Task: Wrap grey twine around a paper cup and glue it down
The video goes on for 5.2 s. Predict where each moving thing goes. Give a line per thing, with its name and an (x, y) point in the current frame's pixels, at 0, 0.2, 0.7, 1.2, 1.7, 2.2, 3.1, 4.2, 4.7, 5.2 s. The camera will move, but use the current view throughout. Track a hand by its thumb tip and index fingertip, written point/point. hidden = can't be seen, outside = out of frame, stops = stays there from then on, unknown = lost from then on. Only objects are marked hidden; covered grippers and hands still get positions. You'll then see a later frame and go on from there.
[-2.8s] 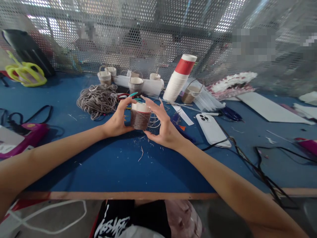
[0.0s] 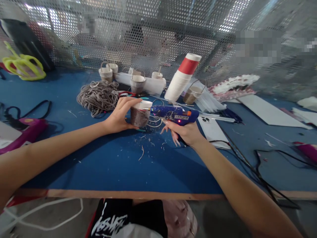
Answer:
twine-wrapped paper cup: (141, 114) (141, 115) (141, 115) (141, 116) (142, 114) (142, 114) (142, 113) (141, 110) stops
blue hot glue gun: (177, 116) (176, 117) (175, 118) (175, 118) (177, 118) (179, 117) (182, 116) (185, 115) (187, 113) (187, 113)
left hand: (140, 127)/(142, 100) (140, 127)/(142, 101) (141, 129)/(143, 102) (141, 129)/(143, 102) (141, 126)/(142, 99) (141, 125)/(141, 98) (139, 122)/(137, 98) (140, 124)/(136, 96) (139, 124)/(135, 95) (138, 125)/(134, 94)
right hand: (161, 120)/(170, 131) (160, 122)/(170, 132) (161, 122)/(169, 131) (162, 123)/(171, 131) (163, 123)/(171, 130) (164, 124)/(172, 131) (166, 123)/(172, 129) (169, 122)/(175, 126) (170, 121)/(180, 131) (171, 120)/(180, 131)

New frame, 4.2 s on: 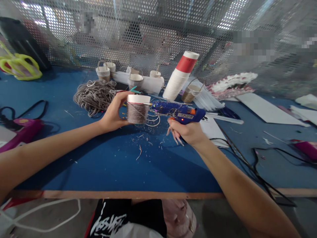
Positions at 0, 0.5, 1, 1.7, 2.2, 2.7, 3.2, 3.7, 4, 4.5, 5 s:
twine-wrapped paper cup: (138, 109) (138, 108) (137, 107) (136, 106) (135, 106) (135, 106) (135, 106) (133, 106) (132, 105) (135, 107) (138, 113)
blue hot glue gun: (182, 113) (184, 112) (185, 111) (185, 110) (184, 110) (184, 110) (182, 110) (181, 110) (176, 110) (178, 121) (174, 124)
left hand: (137, 123)/(133, 95) (137, 123)/(132, 94) (136, 124)/(131, 93) (135, 125)/(128, 92) (135, 123)/(127, 91) (134, 123)/(126, 91) (134, 125)/(126, 91) (131, 126)/(123, 91) (131, 127)/(124, 91) (137, 119)/(130, 89) (138, 128)/(133, 88)
right hand: (166, 121)/(172, 125) (168, 120)/(177, 130) (168, 119)/(178, 129) (170, 120)/(180, 130) (171, 120)/(180, 130) (171, 120)/(180, 129) (172, 120)/(181, 127) (166, 117)/(177, 126) (163, 114)/(170, 119) (166, 124)/(178, 116) (143, 120)/(145, 112)

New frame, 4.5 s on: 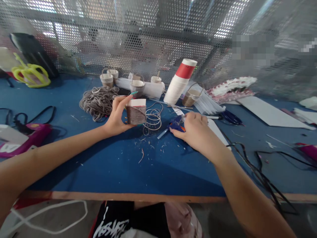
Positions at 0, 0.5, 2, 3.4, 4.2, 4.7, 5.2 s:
twine-wrapped paper cup: (136, 112) (140, 117) (141, 126) stops
left hand: (138, 123)/(132, 95) (140, 132)/(134, 94) (137, 140)/(141, 101) (135, 137)/(143, 111) stops
right hand: (167, 127)/(178, 119) (144, 124)/(147, 117) (159, 134)/(153, 130) (163, 139)/(164, 142) (165, 139)/(168, 143) stops

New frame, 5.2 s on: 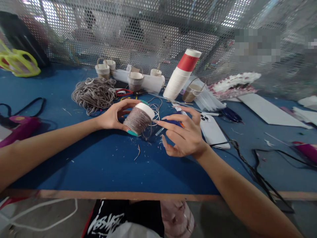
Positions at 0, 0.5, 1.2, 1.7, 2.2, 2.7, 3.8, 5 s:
left hand: (130, 133)/(140, 104) (130, 133)/(140, 104) (130, 133)/(140, 103) (132, 134)/(140, 106) (133, 135)/(140, 107) (134, 136)/(141, 108) (135, 134)/(142, 109) (139, 135)/(145, 112)
right hand: (162, 136)/(165, 140) (162, 137)/(161, 139) (159, 136)/(162, 139) (165, 135)/(166, 134) (169, 134)/(167, 137) (162, 134)/(164, 135) (159, 141)/(161, 136) (157, 143)/(164, 138)

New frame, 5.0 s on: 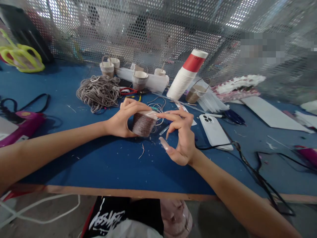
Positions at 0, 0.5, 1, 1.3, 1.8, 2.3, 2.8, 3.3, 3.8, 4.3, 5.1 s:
twine-wrapped paper cup: (145, 124) (144, 124) (145, 122) (145, 116) (147, 119) (148, 120) (146, 113) (140, 119) (138, 120) (139, 120) (138, 118)
left hand: (143, 134)/(150, 111) (144, 134)/(151, 112) (143, 132)/(151, 108) (143, 132)/(142, 95) (143, 135)/(147, 102) (143, 131)/(150, 99) (143, 125)/(144, 95) (134, 129)/(148, 102) (132, 128)/(147, 100) (132, 127)/(147, 100) (132, 126)/(144, 98)
right hand: (162, 143)/(170, 138) (157, 146)/(161, 140) (165, 139)/(168, 138) (177, 110)/(175, 106) (152, 135)/(159, 104) (152, 133)/(164, 104) (152, 133)/(153, 130) (159, 137)/(159, 133) (160, 137)/(158, 136) (161, 137)/(161, 135) (160, 140)/(158, 142)

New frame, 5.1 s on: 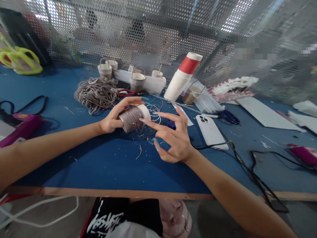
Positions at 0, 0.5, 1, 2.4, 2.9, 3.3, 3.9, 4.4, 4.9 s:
twine-wrapped paper cup: (135, 118) (134, 117) (134, 116) (133, 116) (132, 112) (133, 113) (132, 111) (131, 110) (139, 112)
left hand: (130, 126)/(141, 99) (127, 123)/(140, 98) (125, 121)/(139, 98) (126, 119)/(139, 100) (122, 112)/(135, 96) (124, 115)/(137, 98) (120, 113)/(134, 96) (121, 110)/(133, 95) (134, 130)/(138, 93)
right hand: (156, 140)/(155, 142) (158, 140)/(158, 137) (159, 140)/(161, 145) (153, 138)/(155, 140) (154, 140)/(153, 143) (153, 137)/(152, 135) (156, 137)/(160, 141) (148, 141)/(149, 139) (144, 137)/(160, 104)

